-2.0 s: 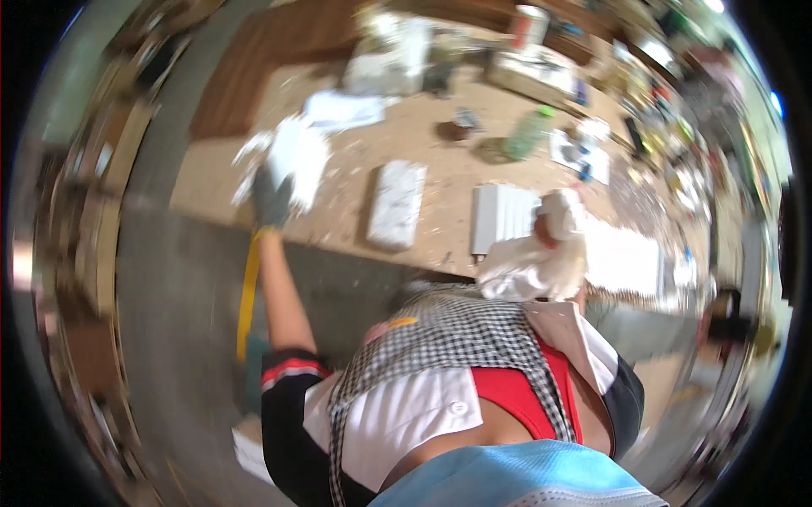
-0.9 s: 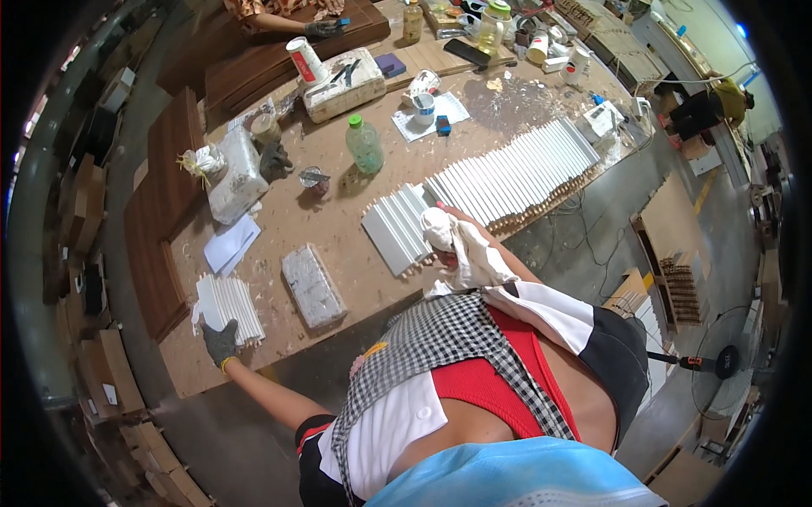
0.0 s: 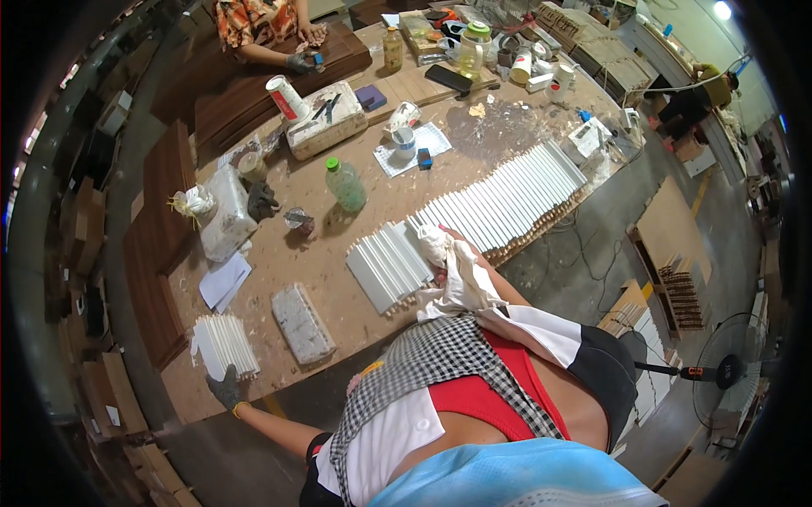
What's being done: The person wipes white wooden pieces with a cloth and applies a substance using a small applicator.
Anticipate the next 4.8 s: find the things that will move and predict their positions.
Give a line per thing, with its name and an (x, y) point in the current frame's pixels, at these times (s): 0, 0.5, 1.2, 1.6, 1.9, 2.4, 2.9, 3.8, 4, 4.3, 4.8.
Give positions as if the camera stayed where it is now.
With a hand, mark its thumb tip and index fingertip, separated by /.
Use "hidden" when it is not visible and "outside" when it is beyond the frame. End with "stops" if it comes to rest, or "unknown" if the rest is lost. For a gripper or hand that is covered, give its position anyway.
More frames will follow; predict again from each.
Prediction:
white cloth: (454, 275) (441, 267) (465, 236) (476, 232) (474, 229) (473, 233) (437, 220) (341, 172) (386, 174) (403, 213) (338, 186)
green plastic bottle: (345, 185) (345, 185) (345, 185) (345, 185) (345, 185) (345, 185) (345, 185) (336, 191) (353, 167) (400, 161) (332, 197)
white wooden slat with dowels: (369, 281) (369, 281) (369, 281) (369, 281) (365, 277) (351, 278) (341, 293) (299, 315) stops
left hand: (230, 366)/(208, 371) (227, 367)/(206, 370) (378, 292)/(353, 273) unknown
right hand: (467, 237)/(443, 249) (445, 230)/(421, 244) (478, 168)/(458, 177) (429, 241)/(426, 223) (429, 246)/(425, 227) (428, 251)/(422, 232) (441, 220)/(426, 204) (331, 170)/(335, 150) (390, 136)/(398, 132) (407, 168)/(400, 170) (330, 181)/(334, 164)

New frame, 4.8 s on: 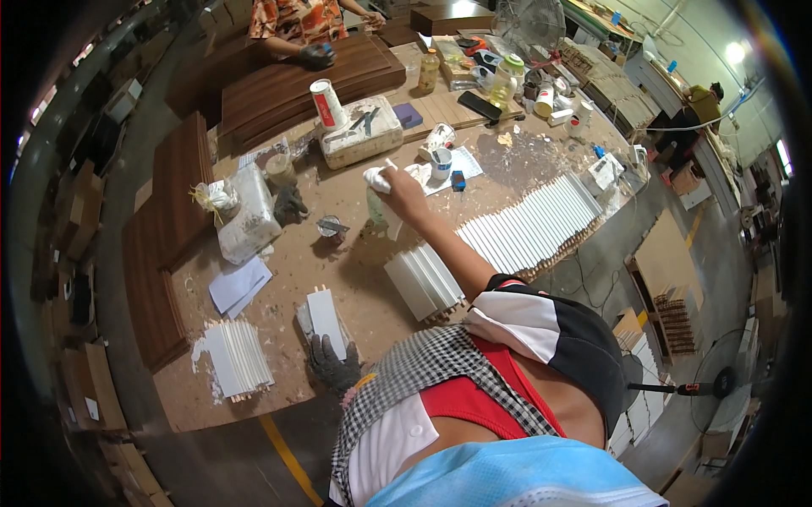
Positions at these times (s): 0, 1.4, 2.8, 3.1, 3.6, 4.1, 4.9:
white cloth: (384, 196) (380, 190) (356, 302) (351, 305) (347, 282) (349, 274) (346, 285)
left hand: (351, 344)/(325, 337) (344, 346)/(322, 338) (341, 353)/(306, 363) (335, 354)/(305, 360) (320, 358)/(316, 354) (348, 343)/(308, 354) (339, 351)/(304, 357)
right hand: (376, 191)/(383, 174) (374, 182)/(382, 166) (332, 339)/(328, 329) (334, 353)/(326, 345) (320, 306)/(318, 298) (310, 263)/(322, 257) (316, 326)/(309, 320)

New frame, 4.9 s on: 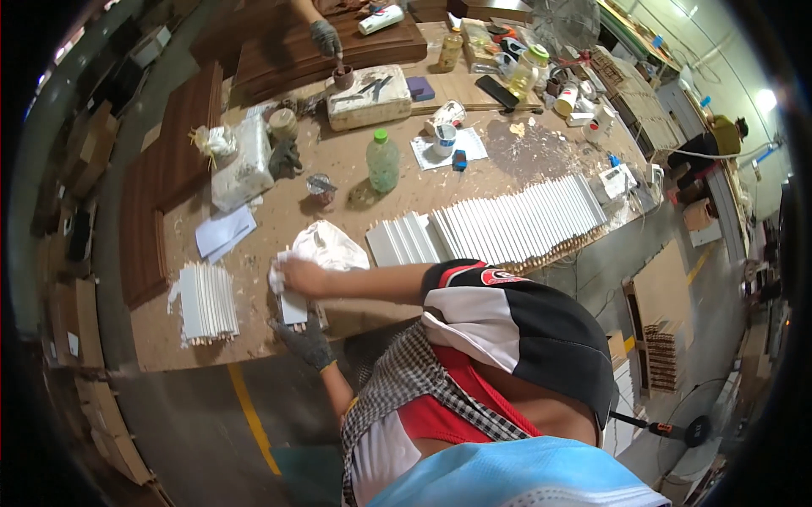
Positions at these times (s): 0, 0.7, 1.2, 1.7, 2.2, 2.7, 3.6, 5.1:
white cloth: (321, 251) (317, 278) (319, 304) (308, 290) (316, 277) (313, 289) (309, 313) (418, 235)
white wooden slat with dowels: (292, 294) (283, 305) (281, 292) (282, 306) (286, 302) (282, 302) (293, 320) (192, 330)
left hand: (306, 317)/(269, 318) (295, 327)/(265, 327) (286, 327)/(261, 332) (295, 326)/(266, 334) (319, 320)/(286, 316) (314, 322)/(279, 331) (306, 333)/(295, 323) (207, 332)/(177, 326)
right hand: (285, 288)/(280, 281) (285, 307)/(273, 298) (290, 336)/(284, 327) (287, 270)/(286, 273) (293, 257)/(302, 246) (315, 324)/(309, 320) (291, 312)/(286, 299) (447, 187)/(413, 177)

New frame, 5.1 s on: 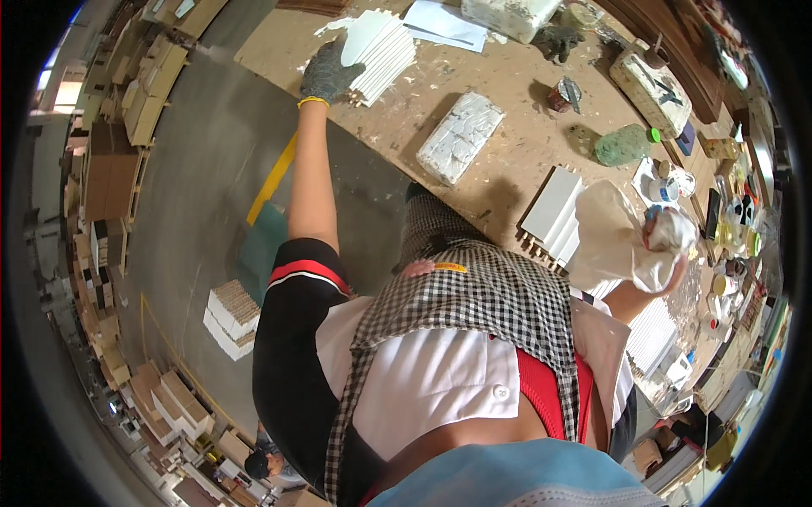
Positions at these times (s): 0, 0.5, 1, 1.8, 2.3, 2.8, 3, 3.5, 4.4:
white cloth: (628, 238) (642, 291) (633, 271) (496, 145) (520, 134) (544, 181) stops
white wooden slat with dowels: (351, 48) (371, 41) stops
white wooden slat with dowels: (549, 203) (549, 194) (529, 173) (461, 141) (463, 131) (471, 138) (471, 138) (482, 130) (491, 125)
small metal applicator blade: (571, 94) (571, 94) (571, 94) (571, 94) (571, 94) (571, 94) (578, 97) (578, 93) (549, 139)
left hand: (362, 65)/(340, 32) (542, 222)/(544, 180) (516, 173)/(524, 177) (449, 140)/(463, 141) (443, 142)/(449, 138) (448, 172)/(414, 131) (417, 178)/(386, 149) (497, 147)/(484, 107) (498, 145)/(499, 101)
right hand: (683, 249)/(673, 208) (698, 317)/(703, 274) (687, 283)/(684, 242) (475, 127)/(477, 109) (524, 101)/(525, 97) (595, 108)/(605, 106) (582, 101)/(599, 103) (573, 104)/(578, 103) (547, 157)/(543, 148)

